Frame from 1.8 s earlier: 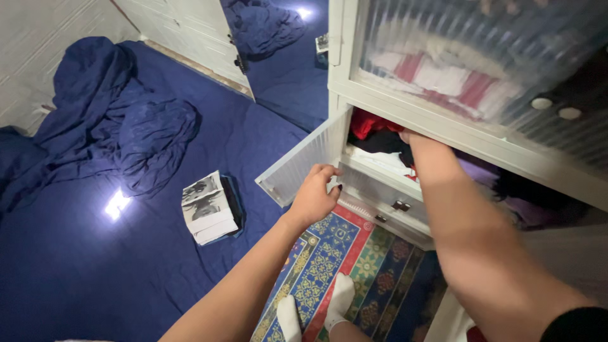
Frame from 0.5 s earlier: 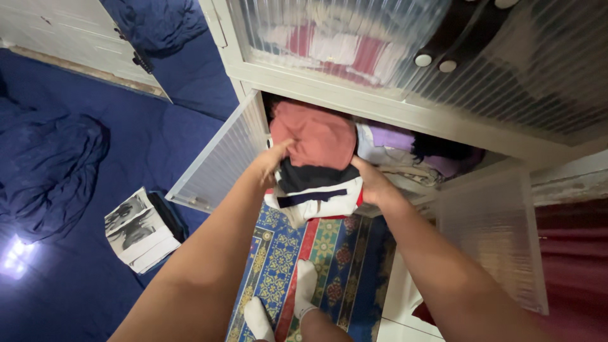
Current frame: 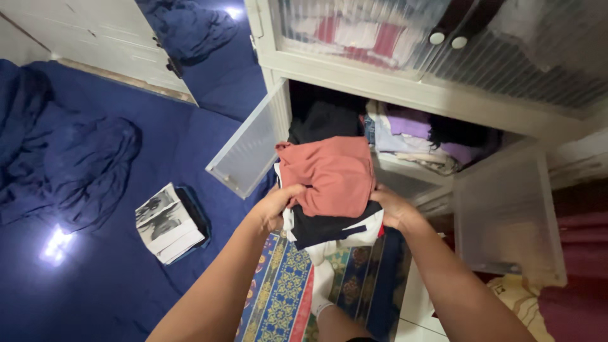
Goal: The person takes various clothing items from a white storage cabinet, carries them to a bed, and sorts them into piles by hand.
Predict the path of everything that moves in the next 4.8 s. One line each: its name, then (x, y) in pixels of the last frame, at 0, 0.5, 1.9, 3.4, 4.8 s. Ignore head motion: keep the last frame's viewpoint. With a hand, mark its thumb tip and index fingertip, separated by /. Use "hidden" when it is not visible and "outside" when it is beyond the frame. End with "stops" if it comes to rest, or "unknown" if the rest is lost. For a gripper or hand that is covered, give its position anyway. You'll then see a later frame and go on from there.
stack of folded red, cream and navy clothes: (331, 223) (302, 260) outside stops
folded salmon pink garment: (328, 175) (262, 242) (123, 334) stops
loosely bundled black garment: hidden hidden hidden (302, 121) (221, 260)
narrow folded black garment: (328, 123) (234, 201) (88, 340) stops
folded charcoal black garment: (328, 228) (298, 252) outside stops
left hand: (304, 190)/(298, 194) (235, 275)/(230, 277) outside (270, 178)/(269, 167) (207, 250)/(218, 238)
right hand: (359, 194)/(351, 184) (308, 251)/(296, 230) outside (305, 148)/(325, 117) (243, 278)/(245, 249)

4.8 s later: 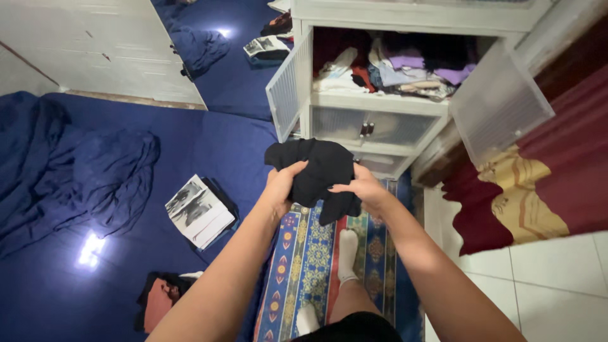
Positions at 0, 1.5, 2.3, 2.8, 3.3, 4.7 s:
folded salmon pink garment: (159, 302) (159, 302) (159, 302) (159, 302) (150, 340) outside
loosely bundled black garment: (315, 173) outside outside outside outside outside
left hand: (306, 162)/(308, 157) outside outside outside outside outside
right hand: (334, 189)/(329, 168) outside/(183, 337) outside (101, 339)/(114, 338) outside/(126, 333) (68, 341)/(74, 330)

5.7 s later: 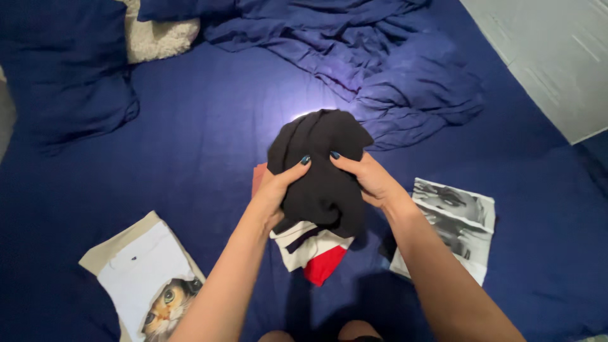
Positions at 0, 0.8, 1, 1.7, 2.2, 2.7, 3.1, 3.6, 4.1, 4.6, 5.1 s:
folded salmon pink garment: (259, 178) (259, 178) (259, 178) (259, 178) (281, 168) (231, 152) (224, 152) (197, 148) stops
loosely bundled black garment: (319, 169) (198, 218) (164, 173) (221, 194) stops
narrow folded black garment: (307, 157) (307, 157) (307, 157) (307, 157) (307, 157) (307, 157) (307, 157) (307, 157) (307, 157) (300, 159) (246, 178)
left hand: (303, 164)/(306, 151) (182, 216)/(175, 199) (164, 215)/(158, 201) (239, 218)/(235, 211) (265, 207)/(259, 203) (214, 184)/(247, 183) (226, 170)/(239, 168) (205, 170)/(209, 160) (259, 218)/(264, 218) (271, 191)/(285, 198) (239, 176)/(247, 171)
right hand: (336, 154)/(325, 146) (203, 203)/(199, 182) (188, 161)/(177, 140) (303, 202)/(300, 183) (304, 195)/(296, 173) (286, 171)/(269, 163) (278, 172)/(259, 164) (327, 178)/(324, 171) (311, 204)/(325, 172) (306, 163)/(304, 156) (260, 207)/(256, 184)

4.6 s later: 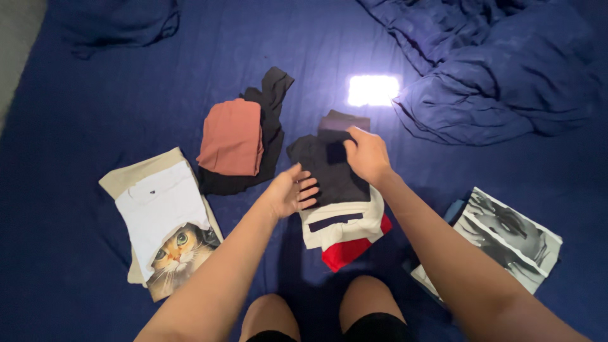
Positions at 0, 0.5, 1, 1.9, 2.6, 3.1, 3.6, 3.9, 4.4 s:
stack of folded red, cream and navy clothes: (342, 229) (342, 229) (342, 229) (342, 229) (342, 229) (342, 229) (342, 229) (342, 229) (338, 201)
narrow folded black garment: (340, 138) (278, 157) (236, 123) (236, 123) (236, 123) (236, 123) hidden hidden hidden
folded charcoal black garment: (328, 173) (328, 173) (328, 173) (280, 143) (254, 100) (249, 110) stops
folded cream top: (333, 211) (333, 211) (333, 211) (333, 211) (334, 174) (325, 170) (255, 126) (236, 114) (236, 114)
left hand: (298, 163)/(311, 173) (267, 144)/(277, 139) (206, 151)/(217, 149) (270, 126)/(295, 135) (230, 131)/(234, 130) (276, 179)/(280, 191) (237, 127)/(231, 113) (213, 152)/(202, 147) (286, 198)/(283, 199)
right hand: (346, 142)/(345, 133) (287, 191)/(287, 162) (335, 210)/(332, 170) (311, 145)/(303, 130) (361, 185)/(369, 189) (325, 171)/(336, 171) (285, 127)/(290, 105) (282, 154)/(282, 150) (359, 191)/(378, 183)

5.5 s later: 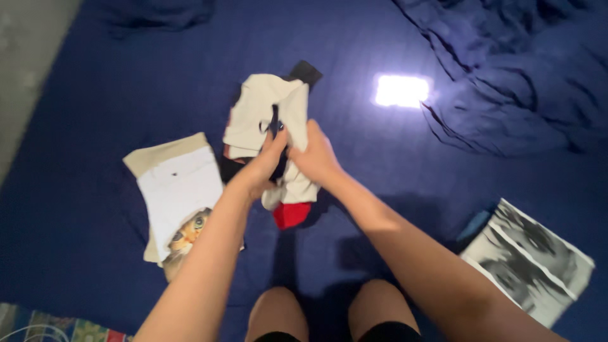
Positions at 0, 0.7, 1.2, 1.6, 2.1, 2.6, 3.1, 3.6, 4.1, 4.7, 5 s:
stack of folded red, cream and navy clothes: (287, 161) (245, 129) (255, 132) (237, 123) (252, 157) (295, 160) (440, 245) outside hidden hidden hidden
loosely bundled black garment: (304, 74) (304, 74) (288, 81) (265, 71) (270, 99) hidden hidden hidden hidden hidden hidden
folded cream top: (252, 114) (252, 114) (256, 103) (219, 93) (239, 125) (338, 143) outside hidden hidden hidden hidden
left hand: (287, 130)/(278, 130) (263, 184)/(254, 182) (226, 186)/(217, 183) (194, 198)/(190, 194) (209, 195)/(210, 195) (254, 170)/(279, 185) (385, 177)/(430, 193) (602, 329)/outside outside unknown
right hand: (288, 144)/(301, 129) (297, 142)/(306, 150) (271, 124)/(281, 133) (251, 124)/(247, 131) (272, 155)/(263, 159) (334, 161)/(319, 156) (499, 274)/(474, 258) outside unknown

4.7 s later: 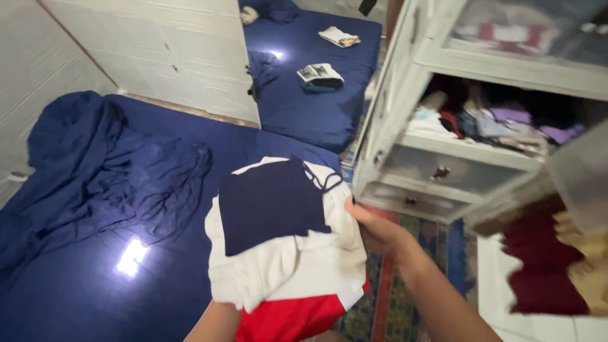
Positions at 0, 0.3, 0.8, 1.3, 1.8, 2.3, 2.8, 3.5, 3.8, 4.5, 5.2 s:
stack of folded red, cream and navy clothes: (287, 242) (324, 258) (412, 265) (531, 235) (532, 177) (469, 134) (454, 98) (431, 91) (433, 92) (417, 112) (461, 94)
folded cream top: (340, 209) (388, 241) (494, 268) outside (597, 179) hidden hidden hidden hidden hidden hidden
translucent ribbed cabinet door: (391, 123) (391, 123) (391, 123) (391, 123) (391, 123) (391, 123) (391, 123) (391, 123) (391, 123) (419, 111) (435, 137)
left hand: (236, 220)/(262, 208) (277, 230)/(303, 224) (367, 228)/(390, 230) (459, 196)/(483, 195) (472, 144)/(495, 135) (425, 116)/(451, 124) (427, 77)/(447, 80) (432, 88)/(422, 100) (432, 94)/(422, 103) (437, 78)/(426, 70) (449, 103)/(434, 97)
right hand: (346, 202)/(324, 210) (399, 199)/(365, 202) (471, 239)/(425, 242) outside (572, 147)/(554, 151) (515, 97)/(501, 96) (504, 37)/(493, 37) (453, 69)/(453, 67) (439, 104)/(435, 76) (428, 117)/(426, 93) (548, 115)/(558, 94)

